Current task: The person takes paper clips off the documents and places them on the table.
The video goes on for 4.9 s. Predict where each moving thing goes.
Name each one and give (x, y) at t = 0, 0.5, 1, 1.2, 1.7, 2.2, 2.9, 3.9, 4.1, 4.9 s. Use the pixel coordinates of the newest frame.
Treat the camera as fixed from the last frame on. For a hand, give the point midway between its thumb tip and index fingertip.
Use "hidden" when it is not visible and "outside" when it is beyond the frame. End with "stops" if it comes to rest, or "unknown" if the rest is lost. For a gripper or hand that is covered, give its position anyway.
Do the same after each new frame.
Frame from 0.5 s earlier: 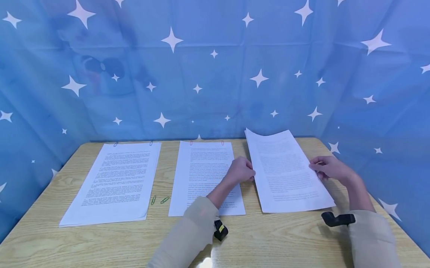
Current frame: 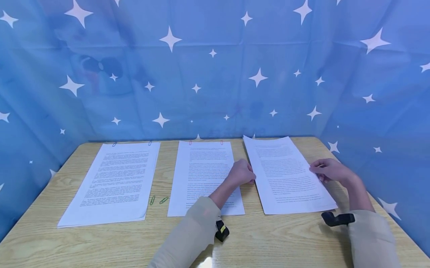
left hand: (259, 179) (253, 179) (254, 174) (252, 173) (244, 170) (232, 167) (209, 165) (179, 165) (178, 164) (182, 165)
right hand: (315, 170) (316, 170) (316, 162) (313, 158) (302, 152) (287, 151) (264, 157) (245, 164) (244, 162) (240, 163)

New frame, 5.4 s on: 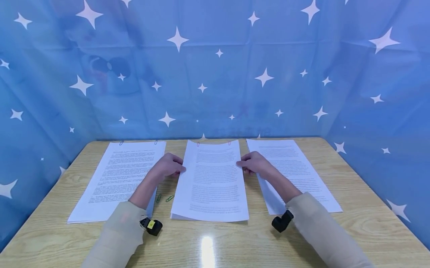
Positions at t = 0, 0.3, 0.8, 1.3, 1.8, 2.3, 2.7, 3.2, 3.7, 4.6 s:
stack of printed white pages: (212, 179) (213, 177) (218, 168) (221, 168) (224, 167) (225, 170) (226, 172) (222, 179) (218, 187) (219, 189)
pink paper clip: (198, 144) (198, 139) (199, 121) (199, 118) (202, 115) (205, 117) (203, 119) (197, 126) (188, 137) (186, 144)
pink paper clip: (229, 144) (231, 135) (239, 119) (241, 117) (248, 115) (253, 119) (252, 119) (247, 123) (241, 131) (239, 134)
left hand: (190, 167) (190, 166) (190, 161) (194, 164) (196, 164) (196, 167) (196, 157) (188, 141) (186, 137) (190, 143)
right hand: (244, 164) (246, 161) (254, 154) (256, 152) (261, 151) (264, 159) (263, 160) (259, 163) (256, 167) (254, 168)

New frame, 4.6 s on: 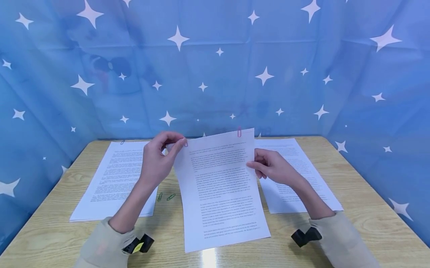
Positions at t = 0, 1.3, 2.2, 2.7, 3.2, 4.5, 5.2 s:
stack of printed white pages: (219, 188) (227, 176) stops
pink paper clip: (186, 143) hidden hidden hidden hidden (161, 208) (161, 208)
pink paper clip: (239, 132) (250, 120) stops
left hand: (190, 142) (180, 138) (181, 167) (177, 180) (172, 193) (167, 198) (174, 172)
right hand: (255, 167) (264, 158) stops

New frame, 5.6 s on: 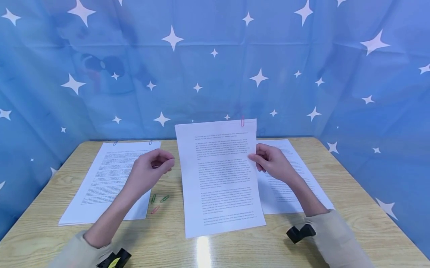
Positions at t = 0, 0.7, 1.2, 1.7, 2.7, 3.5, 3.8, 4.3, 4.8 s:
stack of printed white pages: (220, 177) (218, 179) (217, 180) stops
pink paper clip: (243, 122) (239, 125) (237, 127) (235, 129) (233, 134) (234, 136) (235, 136) (236, 132) (229, 132)
left hand: (178, 162) (199, 143) (215, 138) (227, 129) (239, 129) (241, 131) (240, 131) (240, 127) (233, 125)

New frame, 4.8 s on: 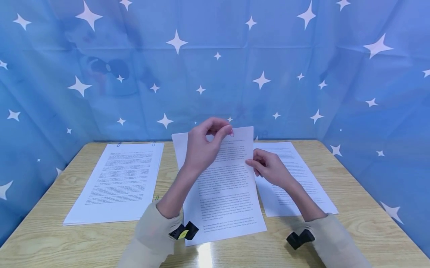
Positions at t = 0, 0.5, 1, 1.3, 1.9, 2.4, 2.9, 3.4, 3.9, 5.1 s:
pink paper clip: (232, 133) (214, 140) (201, 151) (194, 160) (181, 177) (174, 195) (170, 205) (168, 210) stops
left hand: (236, 127) (219, 137) (207, 148) (199, 156) (187, 174) (181, 190) (177, 202) (174, 205) (172, 195) (190, 164)

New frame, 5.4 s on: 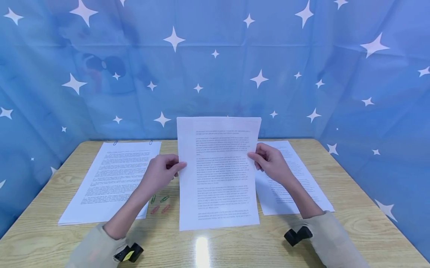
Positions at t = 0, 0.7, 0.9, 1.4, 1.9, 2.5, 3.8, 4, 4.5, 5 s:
stack of printed white pages: (218, 173) (212, 168) (212, 166) (213, 168) (212, 172) (211, 176) stops
left hand: (189, 167) (186, 160) (186, 159) (189, 159) (188, 163) (186, 168) (178, 163) (175, 163) (160, 165) (141, 166)
right hand: (255, 157) (250, 160) (250, 160) (248, 163) (245, 164) (243, 166) (241, 166) (240, 165) (228, 158) (212, 159)

